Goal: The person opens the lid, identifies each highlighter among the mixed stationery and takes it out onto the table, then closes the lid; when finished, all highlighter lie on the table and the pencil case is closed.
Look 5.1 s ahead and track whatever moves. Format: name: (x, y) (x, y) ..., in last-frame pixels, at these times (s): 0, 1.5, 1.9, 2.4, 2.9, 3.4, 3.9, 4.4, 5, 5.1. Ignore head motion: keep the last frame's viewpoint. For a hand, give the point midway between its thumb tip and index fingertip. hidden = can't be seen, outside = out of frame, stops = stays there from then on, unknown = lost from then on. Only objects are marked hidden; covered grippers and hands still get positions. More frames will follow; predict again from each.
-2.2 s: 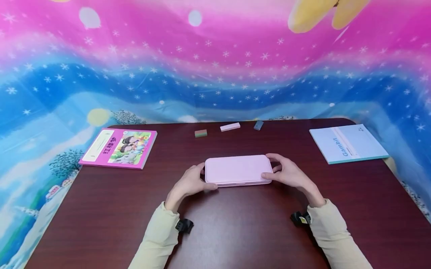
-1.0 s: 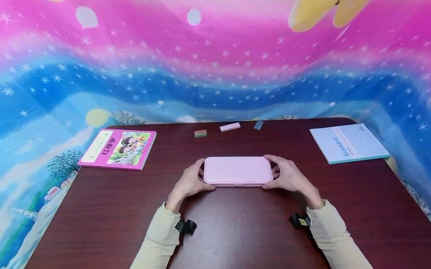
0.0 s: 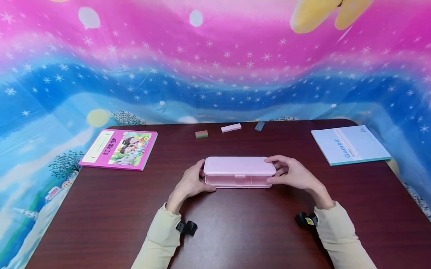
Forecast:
pink pencil case lid: (240, 166) (237, 145) stops
right hand: (263, 171) (262, 145) (261, 145) (264, 142) (261, 149) (252, 160) (249, 166) stops

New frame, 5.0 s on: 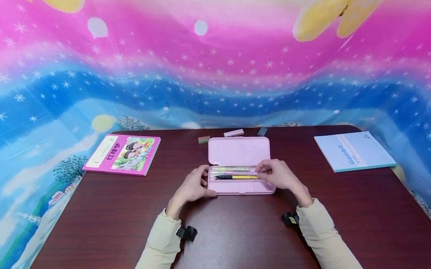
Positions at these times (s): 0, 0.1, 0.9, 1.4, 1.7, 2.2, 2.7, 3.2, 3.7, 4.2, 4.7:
pink pen: (235, 173) (236, 173) (249, 169) (266, 161) (281, 157) (296, 157) (295, 161) (294, 163) (294, 164) (302, 166) (302, 166)
right hand: (254, 174) (254, 173) (264, 164) (279, 156) (292, 154) (309, 153) (307, 158) (306, 162) (305, 165) (310, 157) (295, 151)

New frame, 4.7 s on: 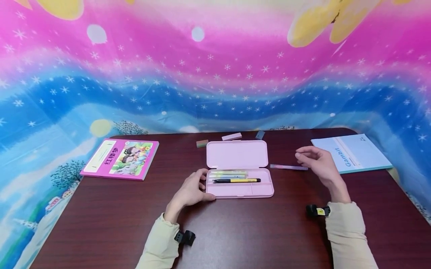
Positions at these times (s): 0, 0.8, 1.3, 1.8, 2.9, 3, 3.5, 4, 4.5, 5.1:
yellow and black pen: (237, 181) (237, 181) (237, 181) (237, 180) (240, 177) (241, 177) (245, 176) (250, 167) (266, 169) (291, 171)
right hand: (292, 153) (261, 166) (252, 175) (252, 181) (258, 173) (259, 172) (262, 169) (269, 162) (285, 161) (311, 167)

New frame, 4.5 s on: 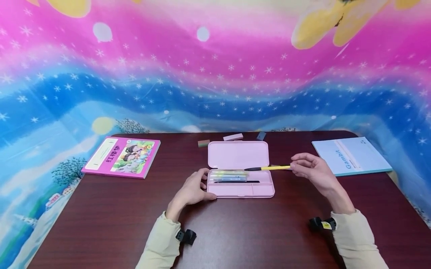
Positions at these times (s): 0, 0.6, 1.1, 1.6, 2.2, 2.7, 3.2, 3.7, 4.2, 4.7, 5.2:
yellow and black pen: (269, 168) (294, 170) (296, 174) (295, 173) stops
right hand: (287, 162) (312, 168) (311, 171) (310, 172) (308, 170) (301, 156) (268, 160) (246, 165) (243, 173) stops

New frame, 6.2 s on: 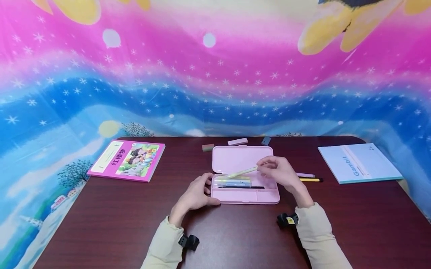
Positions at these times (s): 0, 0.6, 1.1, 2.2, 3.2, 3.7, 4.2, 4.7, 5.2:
pale yellow-green highlighter: (241, 173) (248, 165) (268, 163) (298, 183) (299, 187) (307, 189) stops
right hand: (254, 167) (262, 158) (283, 155) (317, 177) (318, 187) (318, 181) (297, 175) (270, 174) (259, 179)

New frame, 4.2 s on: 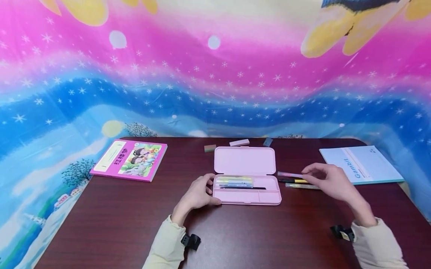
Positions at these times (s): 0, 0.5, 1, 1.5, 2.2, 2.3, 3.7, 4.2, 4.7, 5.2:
thin black pen: (243, 188) (243, 188) (243, 188) (243, 188) (243, 188) (243, 188) (245, 185) (249, 183) (264, 170) (281, 172)
right hand: (299, 176) (272, 175) (261, 180) (258, 184) (257, 189) (257, 189) (259, 182) (264, 176) (282, 168) (300, 172)

